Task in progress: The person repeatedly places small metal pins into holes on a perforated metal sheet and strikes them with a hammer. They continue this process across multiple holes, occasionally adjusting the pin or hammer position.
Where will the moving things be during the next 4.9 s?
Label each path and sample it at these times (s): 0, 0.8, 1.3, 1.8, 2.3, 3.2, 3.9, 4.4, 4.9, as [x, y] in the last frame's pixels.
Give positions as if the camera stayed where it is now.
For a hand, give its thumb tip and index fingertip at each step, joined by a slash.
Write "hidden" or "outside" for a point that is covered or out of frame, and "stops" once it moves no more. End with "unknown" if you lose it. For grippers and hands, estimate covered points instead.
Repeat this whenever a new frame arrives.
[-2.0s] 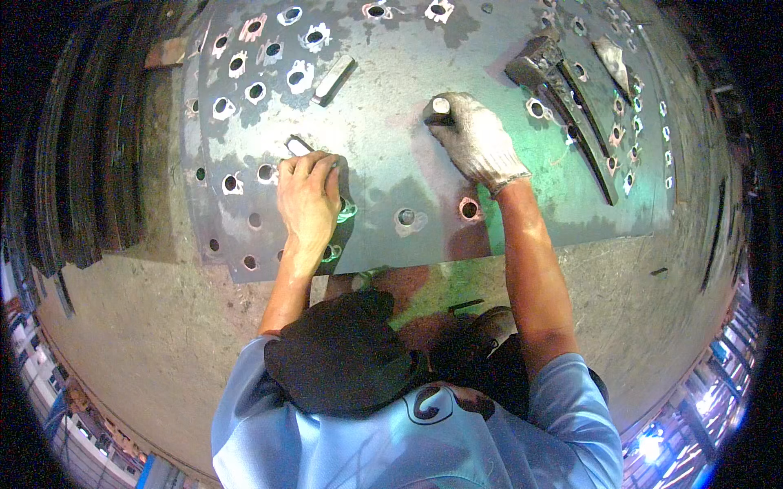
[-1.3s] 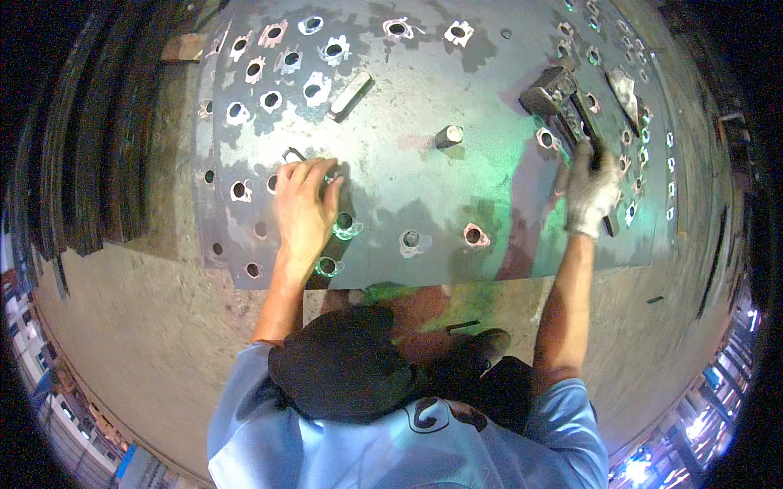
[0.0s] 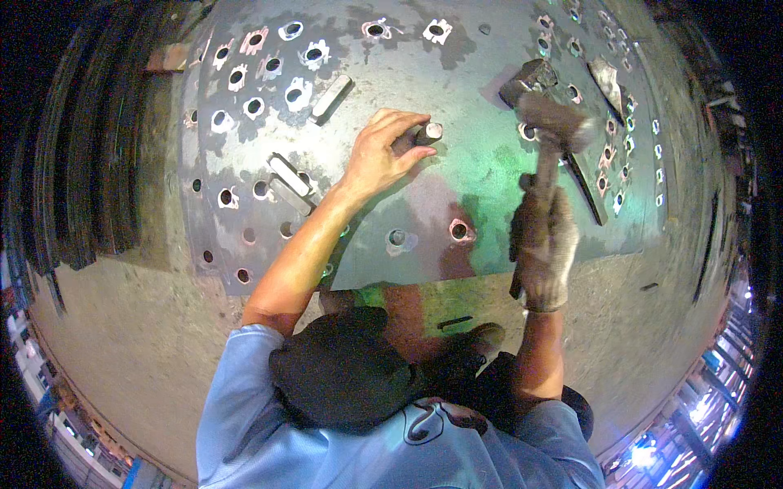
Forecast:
steel stamping punch: [429, 133] [428, 132] [431, 132] [407, 121] [405, 184] [448, 128] [442, 130] stops
small hammer with shorter handle: [547, 165] [480, 176] [706, 228] [558, 151] [521, 157] stops
left hand: [432, 155]/[426, 119] [430, 148]/[423, 125] [435, 147]/[429, 125] [418, 134]/[408, 115] [402, 195]/[400, 171] [379, 188]/[380, 169] [379, 191]/[384, 172] [379, 191]/[384, 175] [386, 189]/[387, 173]
right hand: [527, 194]/[521, 190] [466, 200]/[476, 197] [603, 166]/[581, 149] [539, 166]/[555, 164] [445, 210]/[453, 176] [442, 143]/[439, 129] [439, 144]/[435, 126] [438, 147]/[435, 123] [433, 147]/[432, 122]

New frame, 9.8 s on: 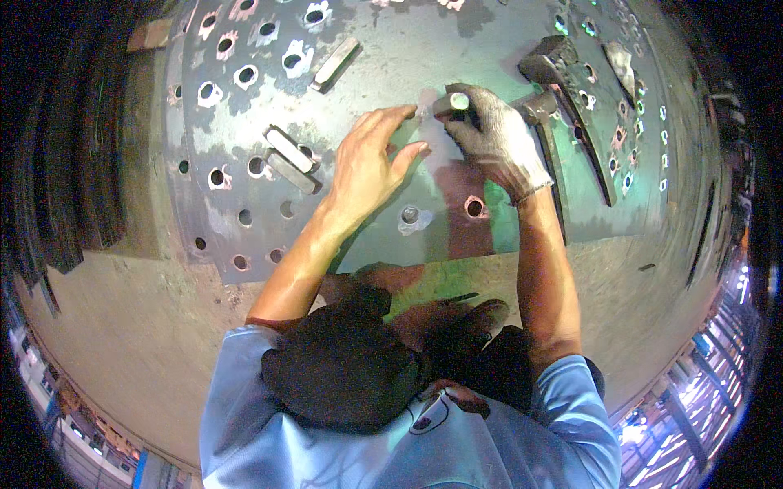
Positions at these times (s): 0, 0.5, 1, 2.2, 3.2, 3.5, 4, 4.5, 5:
steel stamping punch: [450, 105] [438, 106] [440, 106] [444, 105] [455, 105] [452, 103] [455, 102] [452, 103] [390, 96]
small hammer with shorter handle: [547, 149] [550, 149] [549, 148] [564, 183] [579, 189] stops
large hammer with long handle: [576, 116] [576, 116] [576, 116] [576, 116] [593, 91] [552, 148] [601, 134] [543, 172] [559, 103]
left hand: [424, 149]/[410, 109] [441, 122]/[436, 95] [441, 121]/[436, 99] [444, 120]/[437, 99] [450, 119]/[449, 97] [446, 119]/[445, 98] [448, 118]/[447, 97] [448, 117]/[445, 96] [406, 110]/[386, 100]
right hand: [452, 119]/[457, 88] [527, 136]/[554, 127] [528, 135]/[553, 128] [556, 176]/[571, 167] [579, 85]/[581, 92] [535, 140]/[534, 159] [595, 125]/[579, 127] [520, 168]/[539, 176] [548, 94]/[568, 98]

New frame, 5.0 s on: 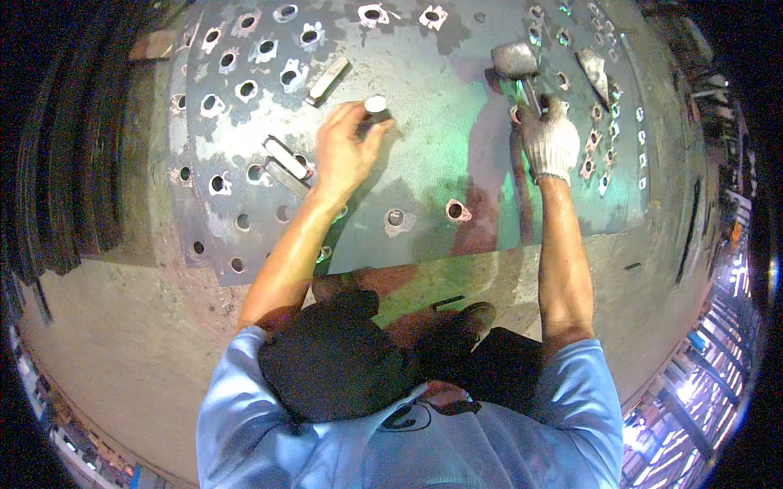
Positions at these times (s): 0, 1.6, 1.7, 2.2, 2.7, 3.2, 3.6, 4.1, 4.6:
steel stamping punch: [376, 110] [338, 149] [337, 149] [336, 159] [357, 165] [382, 155] [427, 188] [462, 145] [455, 116]
left hand: [390, 122]/[372, 113] [359, 159]/[351, 144] [359, 159]/[351, 144] [358, 166]/[347, 145] [367, 170]/[358, 147] [386, 168]/[376, 147] [411, 198]/[411, 176] [401, 185]/[397, 162] [389, 192]/[386, 174]
right hand: [521, 103]/[541, 105] [467, 121]/[486, 120] [475, 123]/[492, 124] [482, 112]/[500, 112] [491, 114]/[509, 115] [490, 107]/[509, 105] [426, 201]/[425, 167] [452, 158]/[448, 142] [449, 126]/[441, 114]

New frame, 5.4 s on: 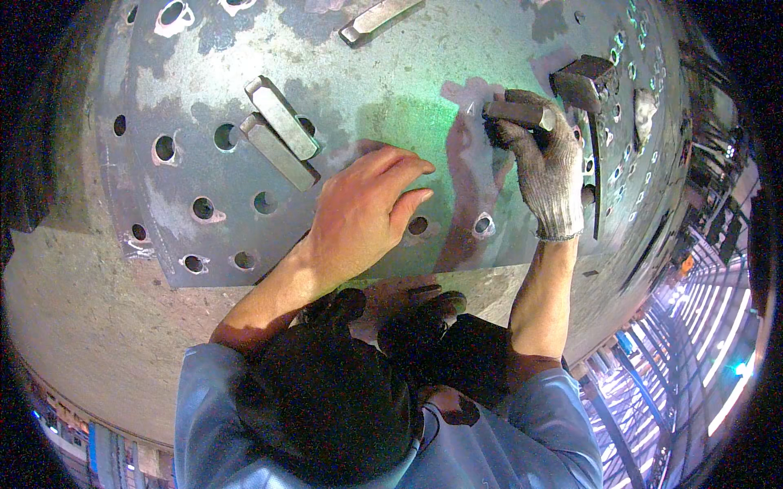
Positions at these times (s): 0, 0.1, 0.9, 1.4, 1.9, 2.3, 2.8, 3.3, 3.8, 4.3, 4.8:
steel stamping punch: [519, 114] [517, 115] [513, 121] [513, 115] [512, 120] [511, 120] [515, 123] [518, 118] [534, 125] [535, 127] [526, 125]
left hand: [425, 196]/[425, 172] [425, 195]/[425, 171] [424, 193]/[426, 170] [424, 192]/[426, 166] [423, 191]/[425, 167] [424, 193]/[426, 167] [424, 191]/[425, 168] [424, 193]/[425, 169] [422, 193]/[425, 169] [452, 185]/[457, 128] [460, 174]/[460, 109]
right hand: [505, 125]/[500, 106] [504, 125]/[499, 106] [496, 129]/[500, 101] [499, 127]/[499, 101] [497, 128]/[496, 105] [497, 129]/[496, 104] [502, 132]/[500, 110] [503, 129]/[503, 104] [519, 137]/[514, 119] [521, 137]/[519, 121] [513, 138]/[510, 124]

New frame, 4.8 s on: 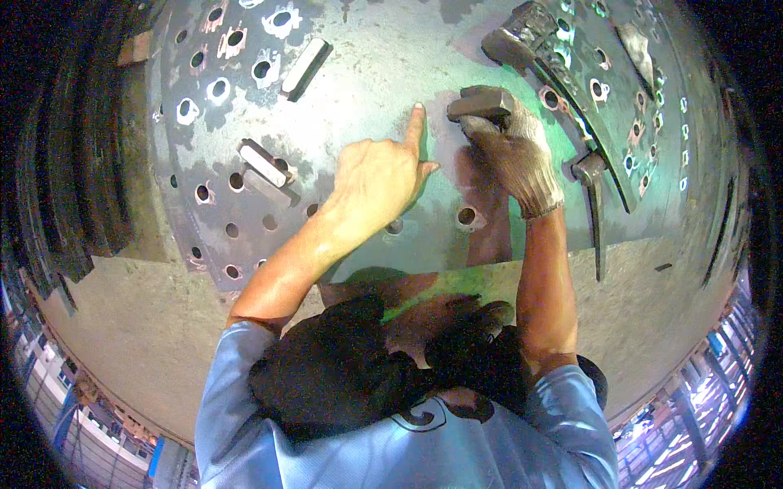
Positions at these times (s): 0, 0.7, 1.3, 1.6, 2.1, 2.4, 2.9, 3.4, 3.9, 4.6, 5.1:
steel stamping punch: [478, 105] [458, 105] [453, 101] [451, 99] [450, 94] [447, 96] [448, 95] [447, 92] [451, 97] stops
left hand: [435, 172]/[417, 114] [432, 244]/[428, 213] [428, 244]/[423, 214] [426, 245]/[424, 214] [429, 242]/[415, 222] [427, 243]/[421, 217] stops
right hand: [468, 122]/[464, 111] [446, 120]/[446, 94] [442, 118]/[444, 94] [441, 117]/[441, 92] [440, 111]/[437, 83] [438, 114]/[436, 93] [438, 113]/[433, 95] [439, 112]/[434, 92] [443, 114]/[434, 100] [445, 115]/[439, 94] [446, 115]/[438, 91]

